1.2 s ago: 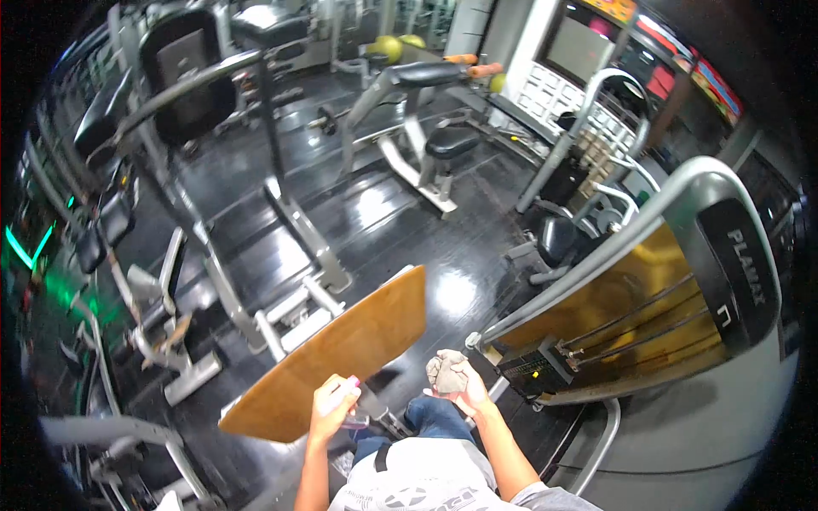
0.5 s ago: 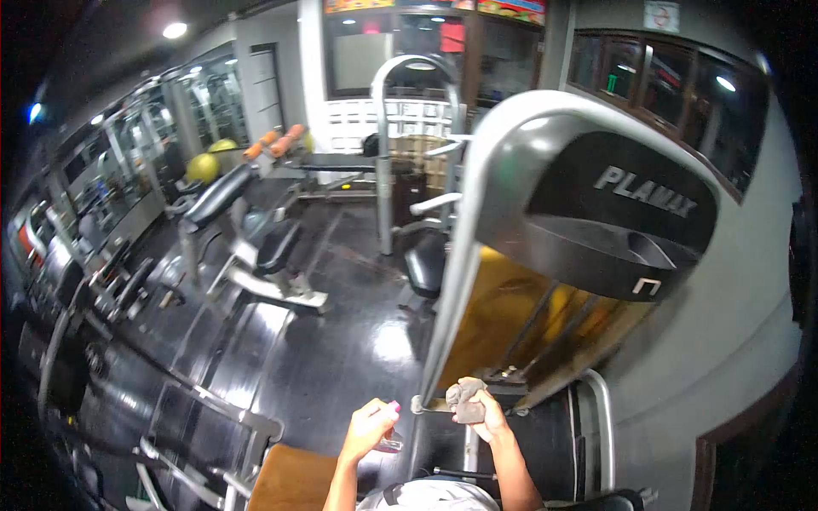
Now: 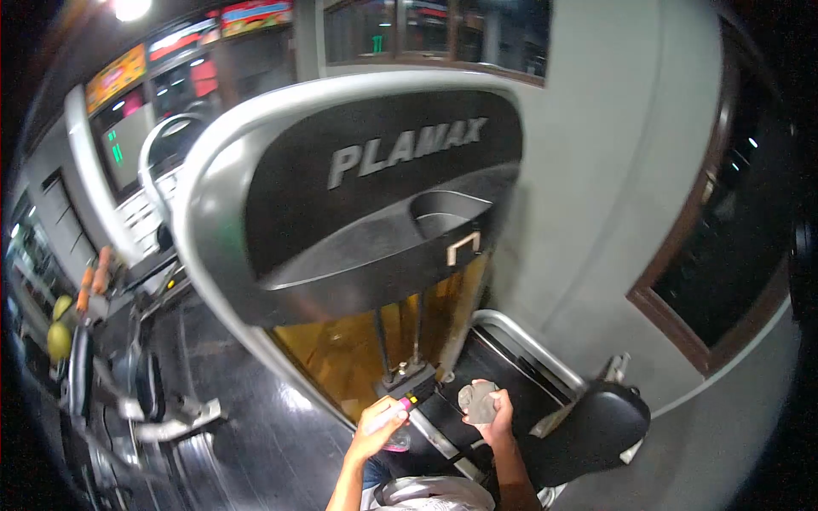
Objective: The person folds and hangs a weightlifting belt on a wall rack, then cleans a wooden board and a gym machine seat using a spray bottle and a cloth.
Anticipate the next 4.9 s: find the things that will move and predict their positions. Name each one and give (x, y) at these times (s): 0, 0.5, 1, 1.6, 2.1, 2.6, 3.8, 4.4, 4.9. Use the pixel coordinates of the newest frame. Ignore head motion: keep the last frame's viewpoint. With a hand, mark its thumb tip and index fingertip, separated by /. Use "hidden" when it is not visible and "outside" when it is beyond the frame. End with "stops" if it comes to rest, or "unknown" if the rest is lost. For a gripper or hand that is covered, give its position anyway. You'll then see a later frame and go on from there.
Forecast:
clear spray bottle with pink nozzle: (396, 425) (422, 404) (497, 415) (590, 385) (642, 364) (645, 388) (645, 392) (658, 391) (663, 390)
gray cleaning cloth: (478, 401) (481, 425) (524, 487) (581, 455) (608, 433) stops
left hand: (405, 411)/(404, 413) (445, 395)/(442, 396) (523, 415)/(519, 417) (617, 391)/(610, 395) (662, 384)/(651, 390) (658, 416)/(641, 418) (659, 414)/(645, 409) (659, 418)/(651, 414) (663, 410)/(654, 406)
right hand: (492, 390)/(474, 378) (496, 420)/(490, 412) (544, 487)/(536, 474) (585, 449)/(594, 444) (613, 432)/(617, 432) (614, 425)/(613, 436) (614, 428)/(611, 440) (611, 433)/(609, 445) (613, 428)/(608, 448)

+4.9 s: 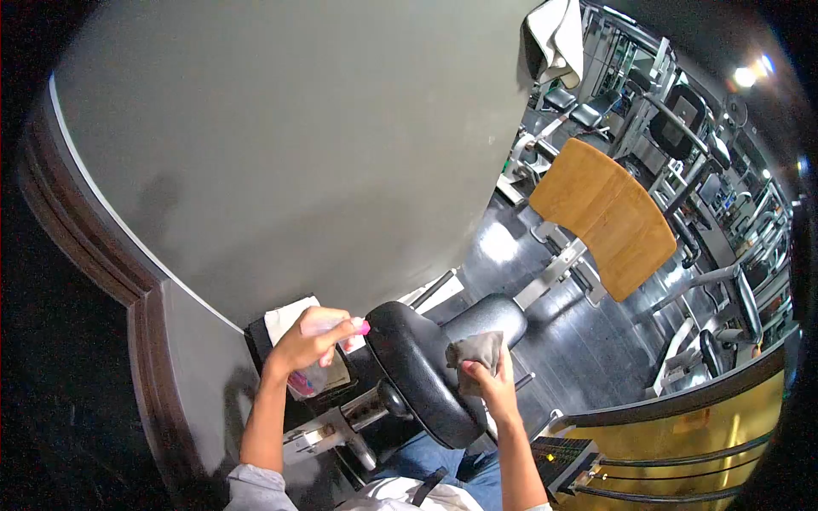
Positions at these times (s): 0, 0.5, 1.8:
clear spray bottle with pink nozzle: (317, 358) (307, 369) (336, 393)
gray cleaning cloth: (474, 359) (362, 310) (372, 342)
left hand: (358, 318)/(355, 342) (314, 333)/(324, 351) (352, 362)/(345, 367)
right hand: (469, 359)/(479, 331) (379, 315)/(355, 294) (390, 353)/(372, 323)

